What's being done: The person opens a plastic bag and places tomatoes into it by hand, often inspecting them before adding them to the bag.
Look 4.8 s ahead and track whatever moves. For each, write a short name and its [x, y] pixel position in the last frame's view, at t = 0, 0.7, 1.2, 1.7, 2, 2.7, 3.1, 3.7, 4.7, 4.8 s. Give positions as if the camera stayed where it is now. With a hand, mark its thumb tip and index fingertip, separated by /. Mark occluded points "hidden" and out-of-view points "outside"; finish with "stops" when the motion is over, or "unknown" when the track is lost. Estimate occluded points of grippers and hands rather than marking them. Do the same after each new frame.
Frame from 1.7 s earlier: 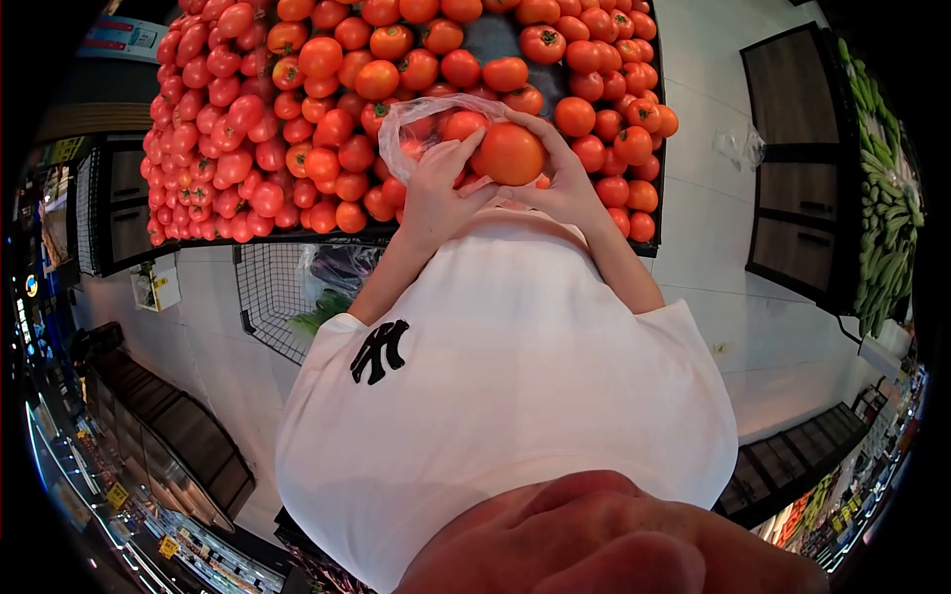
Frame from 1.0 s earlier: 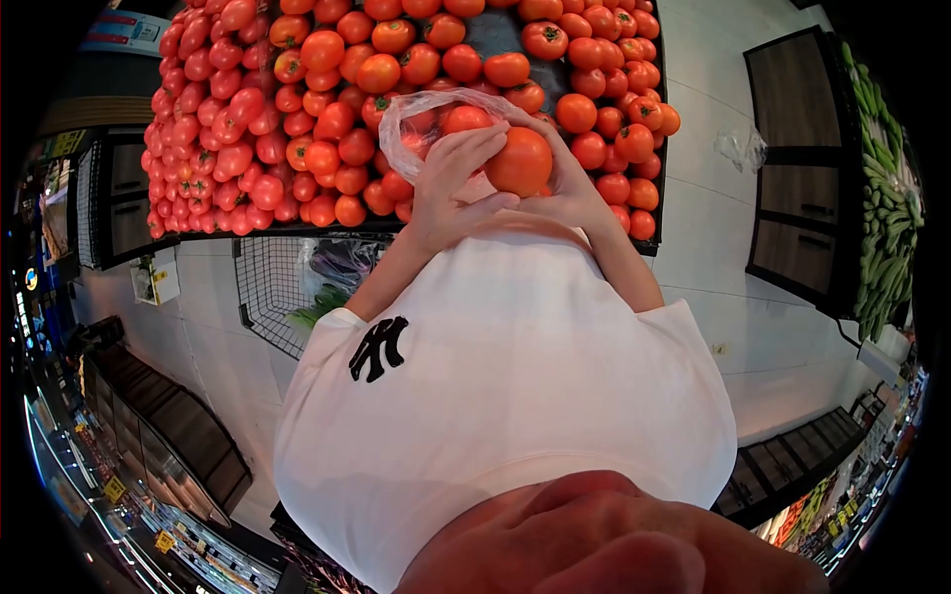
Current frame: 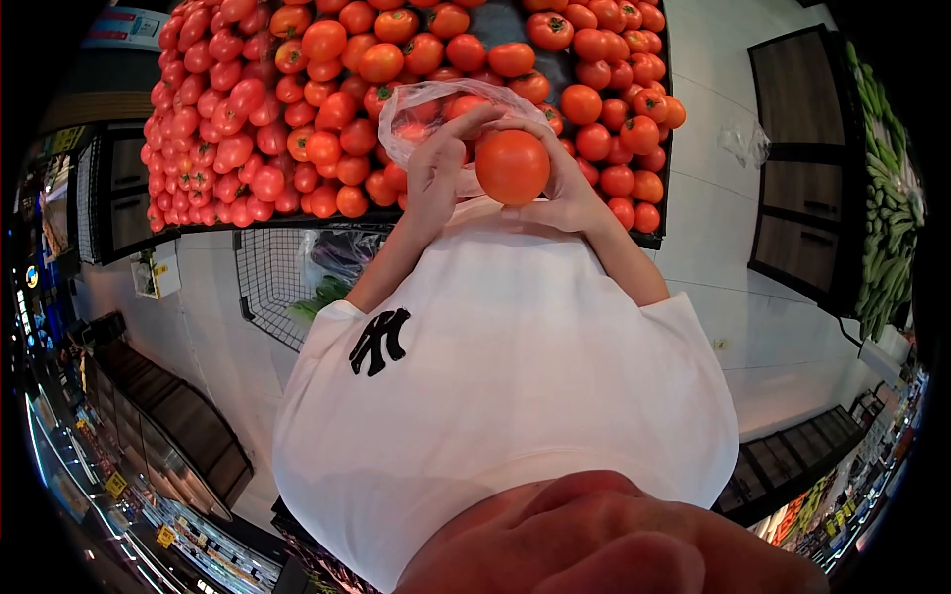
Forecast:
red tomato: [513, 166] [509, 144] [503, 151] [519, 129] [450, 162] [446, 152] hidden hidden hidden hidden
red tomato: [511, 59] [511, 59] [511, 59] [511, 59] [511, 59] [511, 59] [506, 57] [488, 133] [511, 176] [506, 170]
left hand: [473, 142]/[489, 111] [488, 148]/[480, 99] [489, 160]/[506, 153] [463, 207]/[458, 189] [454, 210]/[445, 201] [453, 175]/[446, 166] [461, 162]/[454, 160] [506, 172]/[464, 95] [516, 210]/[502, 136] [516, 210]/[494, 131]
right hand: [505, 214]/[497, 123] [500, 182]/[515, 97] [511, 194]/[506, 117] [506, 156]/[512, 96] [451, 184]/[438, 148] [528, 104]/[528, 90] [509, 77]/[504, 43] [492, 149]/[493, 91] [529, 121]/[508, 128] [527, 128]/[510, 119]

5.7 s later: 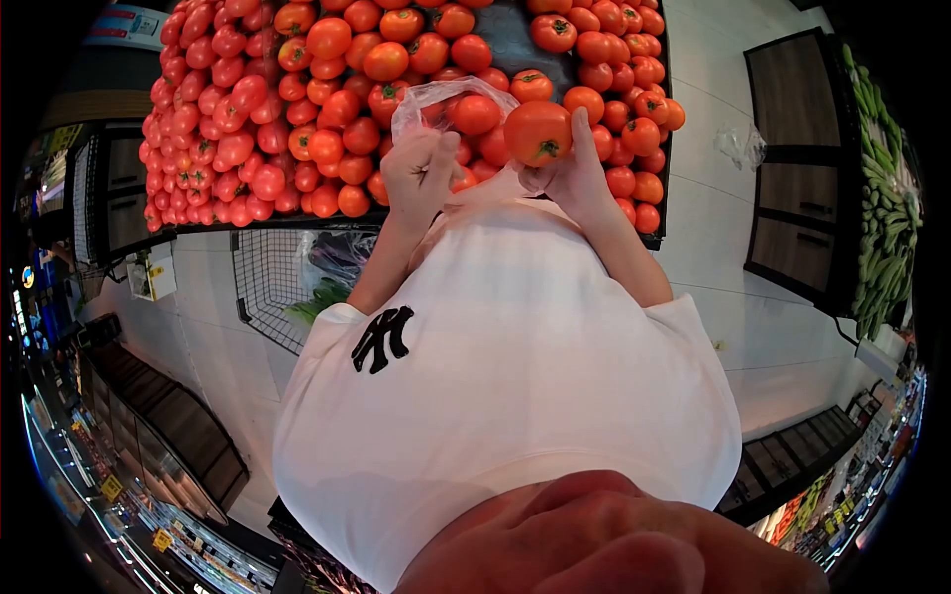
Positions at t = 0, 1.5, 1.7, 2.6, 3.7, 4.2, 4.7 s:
clear plastic bag: [461, 137] [487, 147] [488, 145] [454, 139] [454, 139] [454, 139] [468, 144]
red tomato: [538, 134] [499, 170] [499, 170] hidden hidden hidden hidden
red tomato: [530, 86] [528, 88] [528, 86] [494, 150] [498, 142] [497, 132] [450, 133]
left hand: [453, 144]/[460, 160] [422, 118]/[418, 108] [422, 121]/[419, 109] [522, 183]/[488, 106] [497, 197]/[505, 183] [433, 123]/[391, 88] [416, 120]/[417, 115]
right hand: [584, 108]/[515, 123] [524, 108]/[530, 76] [522, 106]/[527, 70] [525, 124]/[502, 112] [496, 185]/[491, 109] [486, 158]/[497, 104] [468, 150]/[463, 138]

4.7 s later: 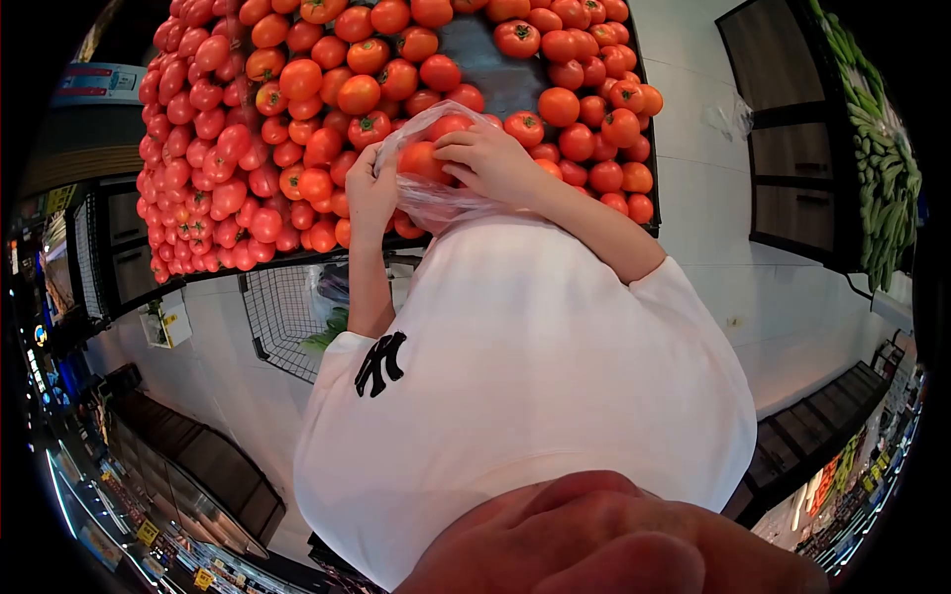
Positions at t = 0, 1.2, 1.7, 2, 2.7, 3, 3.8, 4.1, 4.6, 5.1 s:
red tomato: [557, 107] [537, 100] [477, 158] [483, 156] [475, 174] [478, 168] [478, 170] [478, 170] [502, 146] [482, 152]
left hand: [394, 149]/[396, 144] [439, 159]/[422, 130] [505, 194]/[455, 120] [506, 189]/[463, 120] [433, 140]/[454, 127] [454, 152]/[469, 126] [455, 180]/[473, 128] [449, 193]/[471, 129] [401, 149]/[434, 144] [414, 161]/[402, 128]
right hand: [449, 171]/[443, 160] [526, 120]/[543, 66] [485, 191]/[477, 121] [487, 191]/[488, 119] [477, 211]/[476, 139] [475, 207]/[480, 131] [475, 207]/[477, 133] [474, 208]/[475, 134] [523, 160]/[492, 127] [476, 182]/[484, 123]

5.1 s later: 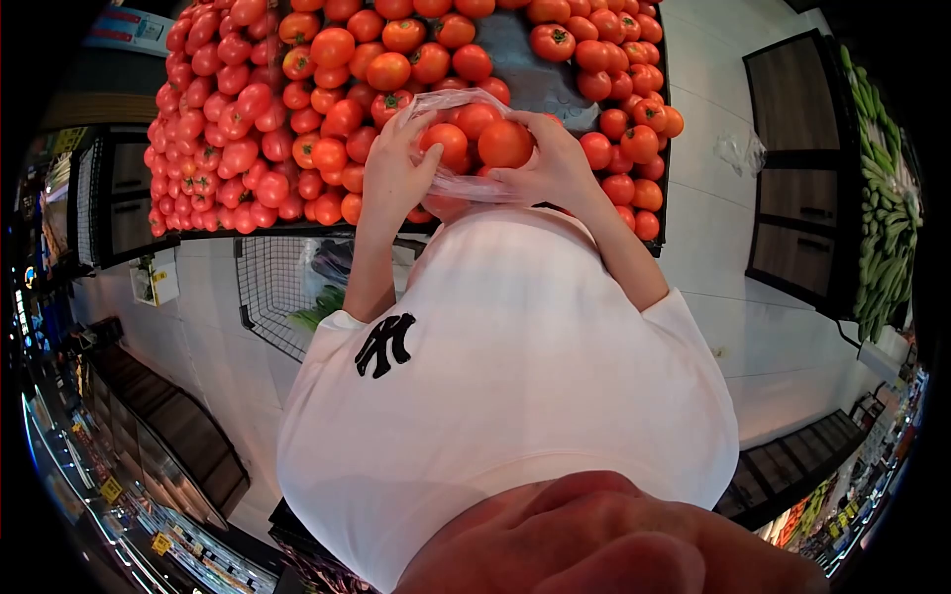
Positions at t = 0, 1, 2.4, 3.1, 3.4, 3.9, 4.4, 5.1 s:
clear plastic bag: [468, 148] [468, 149] [490, 139] [503, 137] [495, 122] [495, 122] [495, 122] [489, 138]
red tomato: [639, 144] [639, 144] [639, 144] [641, 142] [603, 135] [508, 146] [525, 176] [480, 138]
left hand: [437, 143]/[430, 108] [417, 150]/[419, 91] [429, 128]/[420, 88] [428, 126]/[429, 108] [479, 152]/[469, 115] [522, 194]/[494, 108] [504, 210]/[507, 139] [445, 145]/[421, 90]
right hand: [495, 173]/[512, 117] [546, 136]/[527, 115] [556, 173]/[556, 162] [622, 139]/[659, 138] [581, 153]/[618, 110] [527, 186]/[542, 114] [507, 215]/[513, 136] [473, 147]/[480, 115]

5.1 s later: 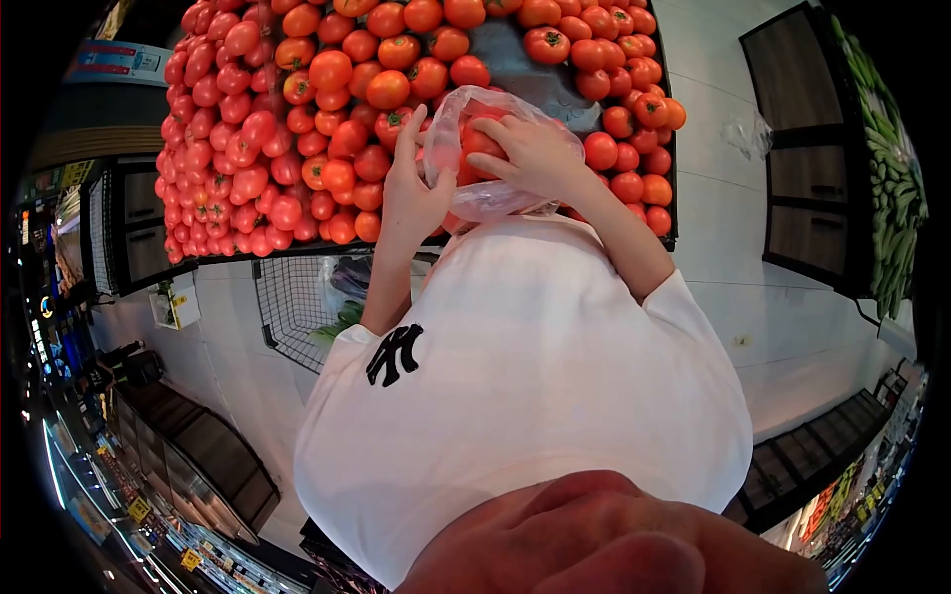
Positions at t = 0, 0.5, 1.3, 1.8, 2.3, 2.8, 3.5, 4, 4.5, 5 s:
clear plastic bag: [490, 153] [488, 155] [499, 161] [498, 161] [467, 156] [467, 156] [467, 156] [467, 156] [477, 162] [513, 156]
red tomato: [483, 151] [479, 163] [475, 192] stops
red tomato: [649, 110] [649, 110] [649, 110] [652, 107] [553, 143] [500, 159] [502, 153] [529, 153] [497, 152] [493, 156]
left hand: [449, 161]/[420, 108] [434, 147]/[404, 106] [430, 143]/[419, 117] [435, 146]/[434, 124] [494, 186]/[468, 130] [507, 195]/[481, 127] [504, 190]/[478, 126] [506, 191]/[496, 145] [466, 160]/[460, 136] [472, 160]/[469, 139]
right hand: [477, 160]/[481, 127] [489, 182]/[480, 150] [612, 99]/[622, 105] [650, 124]/[640, 89] [547, 185]/[563, 102] [504, 201]/[508, 124] [507, 191]/[516, 115] [538, 154]/[526, 122] [502, 176]/[492, 137] [575, 130]/[576, 125]

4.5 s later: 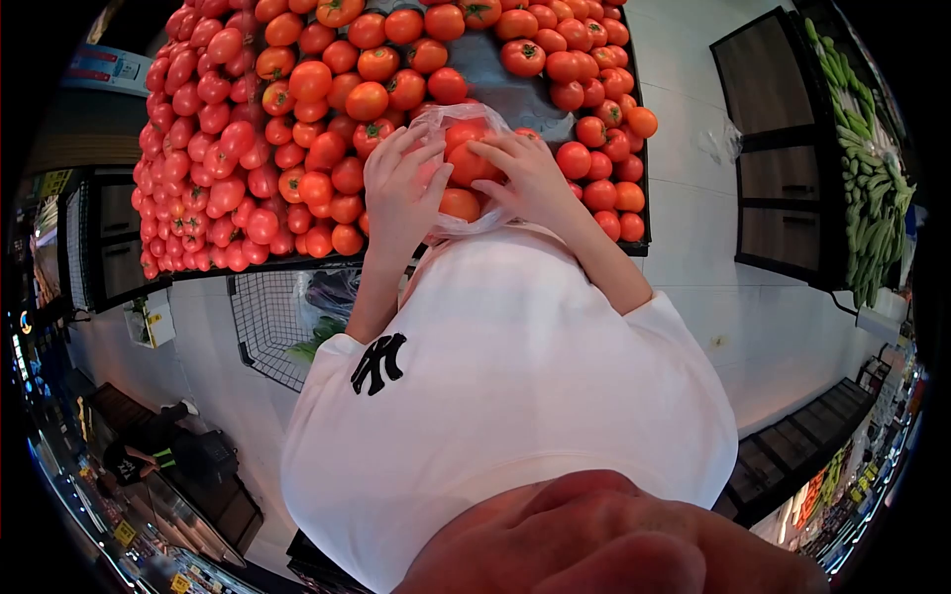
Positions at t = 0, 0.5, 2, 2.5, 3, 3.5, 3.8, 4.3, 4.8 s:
clear plastic bag: [464, 169] [498, 164] [475, 153] [475, 153] [475, 153] [475, 153] [471, 170] [488, 165] [495, 160]
orange-red tomato: [640, 122] [640, 122] [482, 165] [496, 172] [507, 174] [541, 139] [520, 141] [431, 139] [428, 135]
left hand: [446, 170]/[440, 146] [452, 170]/[450, 150] [495, 202]/[464, 134] [496, 198]/[477, 143] [492, 203]/[483, 152] [439, 155]/[430, 132] [437, 152]/[422, 139] [391, 108]/[393, 106] [368, 132]/[372, 128]
right hand: [480, 186]/[471, 148] [552, 140]/[553, 135] [486, 202]/[490, 130] [484, 206]/[494, 137] [541, 139]/[494, 153] [549, 140]/[539, 113] [508, 155]/[525, 109] [434, 170]/[426, 146] [517, 180]/[519, 174]

